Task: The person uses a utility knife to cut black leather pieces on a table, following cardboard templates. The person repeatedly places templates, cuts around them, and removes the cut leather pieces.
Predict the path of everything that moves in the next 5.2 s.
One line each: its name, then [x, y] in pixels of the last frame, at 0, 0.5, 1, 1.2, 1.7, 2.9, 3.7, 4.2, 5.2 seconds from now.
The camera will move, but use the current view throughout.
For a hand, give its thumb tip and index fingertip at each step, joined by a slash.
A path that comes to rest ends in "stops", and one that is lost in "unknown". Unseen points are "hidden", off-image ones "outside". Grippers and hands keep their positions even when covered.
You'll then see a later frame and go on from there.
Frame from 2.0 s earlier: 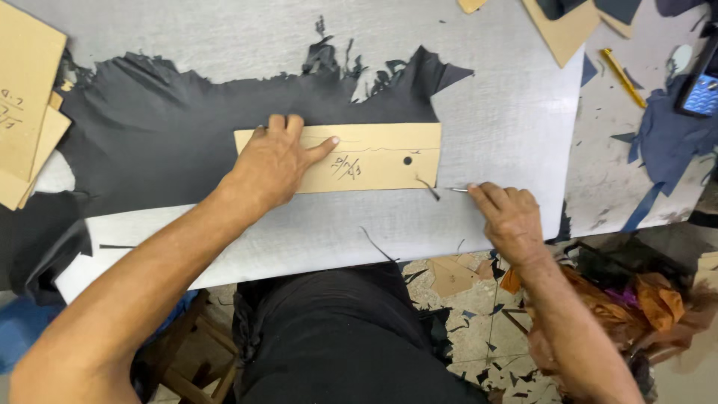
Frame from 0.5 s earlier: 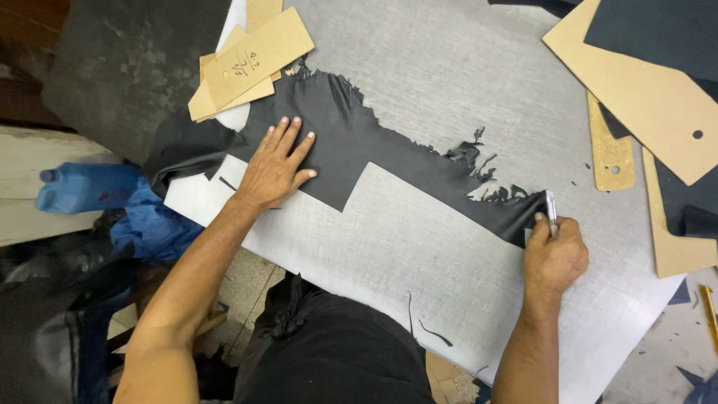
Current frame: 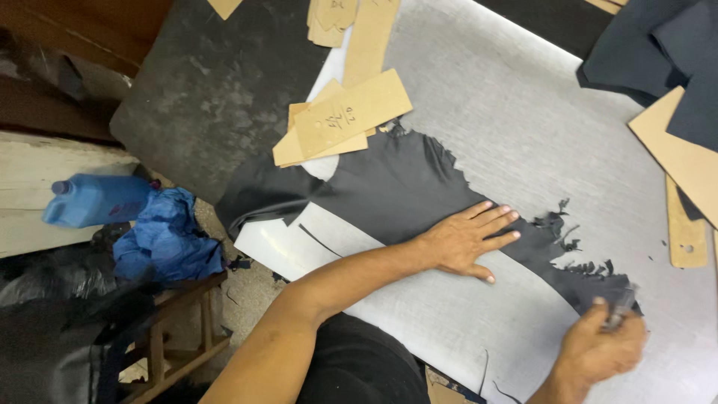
metal utility knife: [620, 307] [502, 298] [503, 304] [500, 305] [494, 304] [704, 311] [499, 265] [536, 294] [546, 275]
rounded yellow strip template: [685, 224] [685, 224] [685, 224] [685, 224] [685, 224] [685, 224] [481, 232] [492, 233] [486, 231]
rectangular labeled cardboard template: [350, 112] [350, 109] [241, 54] stops
pointed pale cardboard template: [309, 149] [338, 138] [219, 98] stops
stack of narrow cardboard templates: [332, 18] [332, 18] [332, 18] outside [379, 30] [353, 71] [362, 72] stops
left hand: [489, 279]/[512, 228] [338, 151]/[344, 96] [328, 47]/[303, 9] [342, 34]/[325, 13] [363, 89]/[354, 69] [335, 90]/[347, 78] [459, 290]/[471, 243] [477, 301]/[490, 246] [485, 289]/[505, 240]
right hand: [589, 304]/[604, 317] [499, 295]/[499, 302] [500, 299]/[498, 309] [499, 298]/[498, 307] [492, 299]/[494, 304] [701, 316]/outside [504, 276]/[515, 253] [535, 314]/[547, 293] [544, 293]/[558, 274]

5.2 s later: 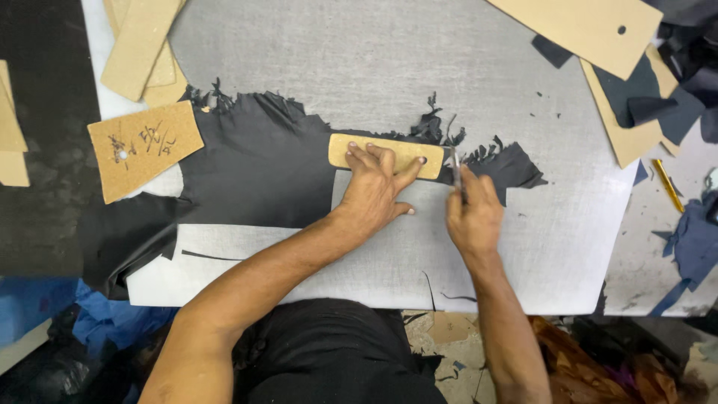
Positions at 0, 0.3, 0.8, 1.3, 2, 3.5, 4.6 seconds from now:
metal utility knife: [457, 172] [446, 186] [351, 170] [356, 191] [439, 157] [461, 302] [460, 302]
ragged black leather hide: [264, 163] [264, 163] [264, 163] [264, 163] [264, 163] [264, 163] [241, 164]
rounded yellow strip template: [386, 156] [388, 157] [403, 163] [406, 170] [347, 55] [331, 58] [331, 58]
pointed black leather scrap: hidden hidden hidden hidden [510, 170] [473, 278] [473, 296]
thin frayed leather offcut: hidden hidden hidden hidden [357, 93] [375, 70] hidden
left hand: [408, 212]/[406, 157] [412, 200]/[428, 155] [411, 153]/[408, 150] [411, 162]/[414, 162] [340, 79]/[358, 61] [280, 288]/[263, 289] [108, 217]/[93, 203]
right hand: [461, 190]/[465, 167] [442, 201]/[448, 179] [348, 178]/[351, 161] [368, 212]/[363, 191] [425, 164]/[444, 155] [467, 314]/[465, 292] [458, 316]/[473, 317]

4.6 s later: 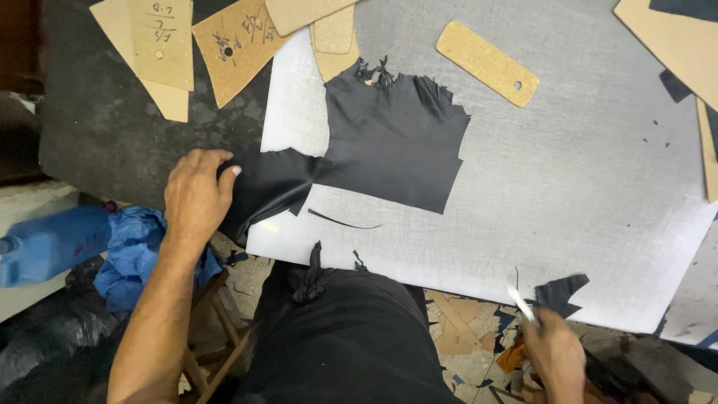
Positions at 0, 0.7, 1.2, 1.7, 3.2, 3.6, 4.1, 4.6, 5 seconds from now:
metal utility knife: [524, 307] [461, 126] [483, 196] [448, 122] [573, 213] [554, 209] [549, 209] [630, 207] [630, 207]
ragged black leather hide: [381, 140] [401, 136] [418, 172] [409, 179] [507, 178] [515, 177] [535, 181] [529, 174] [529, 174]
left hand: [240, 168]/[229, 152] [405, 159]/[391, 109] [467, 183]/[467, 138] [245, 196]/[232, 189] [344, 210]/[340, 193] [492, 193]/[488, 145] [501, 208]/[496, 157] [521, 248]/[528, 198] [443, 185]/[447, 141]
right hand: [523, 319]/[534, 323] [452, 130]/[457, 129] [477, 196]/[483, 186] [445, 128]/[465, 89] [551, 215]/[564, 222] [537, 209]/[544, 209] [537, 215]/[543, 213] [683, 196]/[698, 189] outside

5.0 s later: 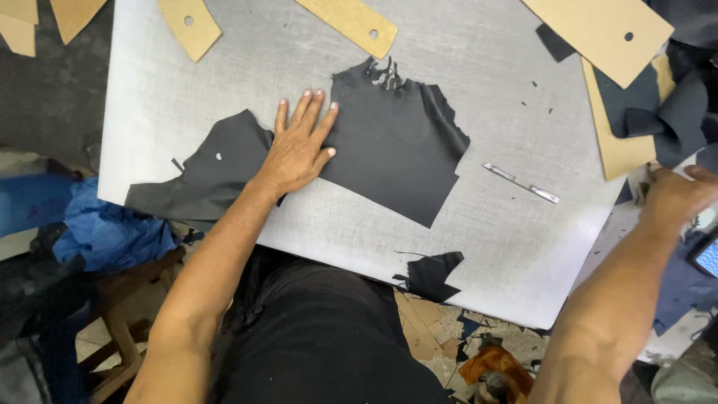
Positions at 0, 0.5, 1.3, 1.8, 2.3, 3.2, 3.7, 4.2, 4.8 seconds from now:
metal utility knife: [522, 183] [522, 183] [522, 183] [522, 183] [522, 183] [511, 175] [397, 166] [455, 131] [377, 155]
ragged black leather hide: [387, 146] [387, 146] [387, 146] [387, 146] [387, 146] [387, 146] [387, 146] [387, 127] [390, 122]
short tapered cardboard template with hole: [664, 79] [627, 227] [401, 189] [393, 183] [394, 182] [393, 183] [384, 180] [396, 186] [380, 180]
left hand: [332, 153]/[333, 105] [275, 137]/[282, 121] [365, 194]/[380, 168] [344, 188]/[345, 169] [342, 184]/[346, 168] [393, 255]/[403, 211] [394, 256]/[410, 207] [393, 251]/[408, 208] [389, 252]/[403, 215]
right hand: [665, 147]/[714, 141] [665, 280]/[686, 268] [421, 241]/[435, 225] [422, 224]/[429, 213] [420, 224]/[426, 214] [532, 189]/[529, 172] [421, 193]/[411, 171] [457, 147]/[472, 139] [398, 173]/[390, 156]

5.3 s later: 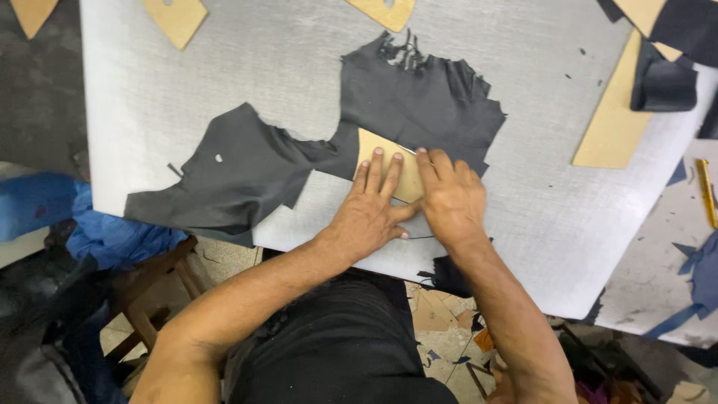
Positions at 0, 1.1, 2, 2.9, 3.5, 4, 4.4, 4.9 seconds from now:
metal utility knife: [413, 153] [395, 229] [398, 219] [715, 227] [529, 107] [489, 144] [472, 130] [553, 129]
short tapered cardboard template with hole: [402, 172] [427, 193] [436, 196] [613, 246] stops
tapered black leather piece: hidden hidden hidden [410, 178] [324, 95] [402, 142] [405, 122] [455, 133]
tapered green-black leather piece: hidden hidden hidden hidden [461, 70] [449, 107] [413, 147] [458, 146]
left hand: [409, 239]/[424, 199] [422, 177]/[419, 176] [442, 188]/[435, 174] [387, 161]/[384, 149] [330, 68]/[322, 46] [428, 88]/[424, 46] [358, 145]/[383, 131] [423, 139]/[425, 124]
right hand: [430, 191]/[425, 155] [397, 243]/[406, 227] [405, 244]/[413, 229] [671, 208]/[684, 209] [514, 98]/[509, 89] [475, 144]/[499, 125] [443, 159]/[477, 128] [507, 134]/[517, 123]

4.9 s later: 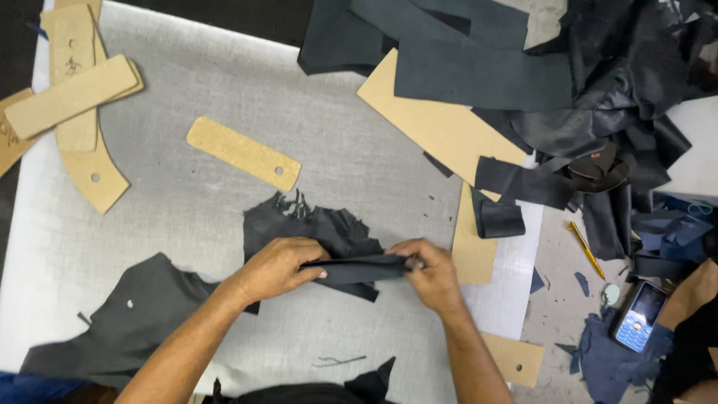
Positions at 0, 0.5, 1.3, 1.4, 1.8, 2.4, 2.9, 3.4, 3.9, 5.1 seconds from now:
metal utility knife: [414, 264] [489, 22] outside outside outside [462, 375] [438, 270] stops
ragged black leather hide: [297, 230] [297, 230] [297, 230] [297, 230] [297, 230] [297, 230] [318, 247] [307, 236] [321, 236] [300, 245]
short tapered cardboard template with hole: [510, 359] [510, 359] [492, 377] outside outside hidden hidden hidden hidden hidden
rectangular labeled cardboard template: outside outside outside outside outside outside outside outside outside [231, 200]
pointed black leather scrap: [370, 384] [370, 384] [370, 384] [370, 384] [370, 384] [392, 357] hidden hidden hidden hidden
tapered black leather piece: [353, 260] [414, 1] hidden hidden hidden hidden hidden hidden hidden hidden
tapered green-black leather piece: [357, 272] [409, 20] hidden hidden hidden hidden hidden hidden hidden hidden
right hand: [398, 258]/[403, 249] [475, 52]/[491, 34] [499, 392]/[508, 388] outside outside [453, 346]/[463, 339] [391, 247]/[407, 246] [398, 247]/[409, 246] [415, 230]/[416, 236] [428, 244]/[427, 251]

